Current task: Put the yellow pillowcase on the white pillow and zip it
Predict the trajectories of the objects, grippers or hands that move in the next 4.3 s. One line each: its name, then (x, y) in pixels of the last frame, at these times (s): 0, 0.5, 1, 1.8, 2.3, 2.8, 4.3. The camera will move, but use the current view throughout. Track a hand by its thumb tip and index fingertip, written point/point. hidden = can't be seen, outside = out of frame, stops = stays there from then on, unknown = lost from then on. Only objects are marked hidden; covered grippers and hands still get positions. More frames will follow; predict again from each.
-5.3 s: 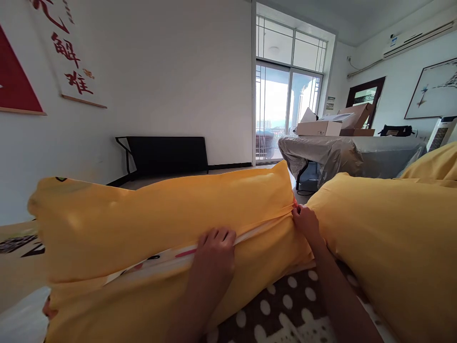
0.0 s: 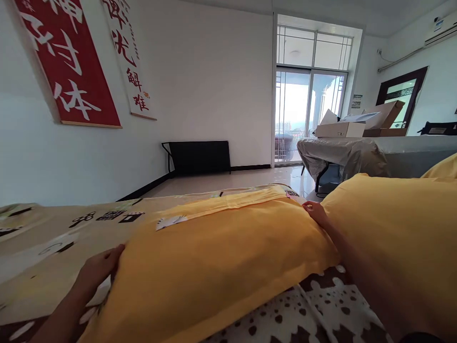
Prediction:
pillow in yellow pillowcase: (218, 255) (220, 257) (222, 260) (226, 258) (232, 262) (232, 255) (226, 261)

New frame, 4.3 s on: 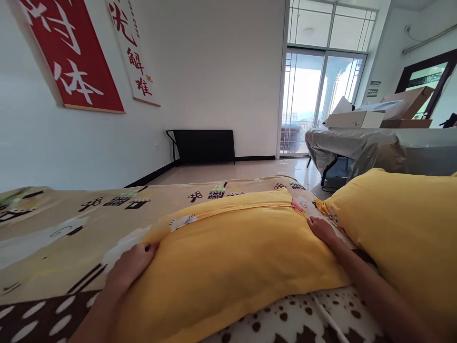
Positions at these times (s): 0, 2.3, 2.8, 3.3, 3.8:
pillow in yellow pillowcase: (228, 252) (228, 253) (226, 250) (227, 248) (234, 234)
right hand: (309, 217)/(309, 221) (238, 240)/(238, 221) (319, 239)/(320, 229) (302, 222)/(296, 211) (231, 197)/(232, 198)

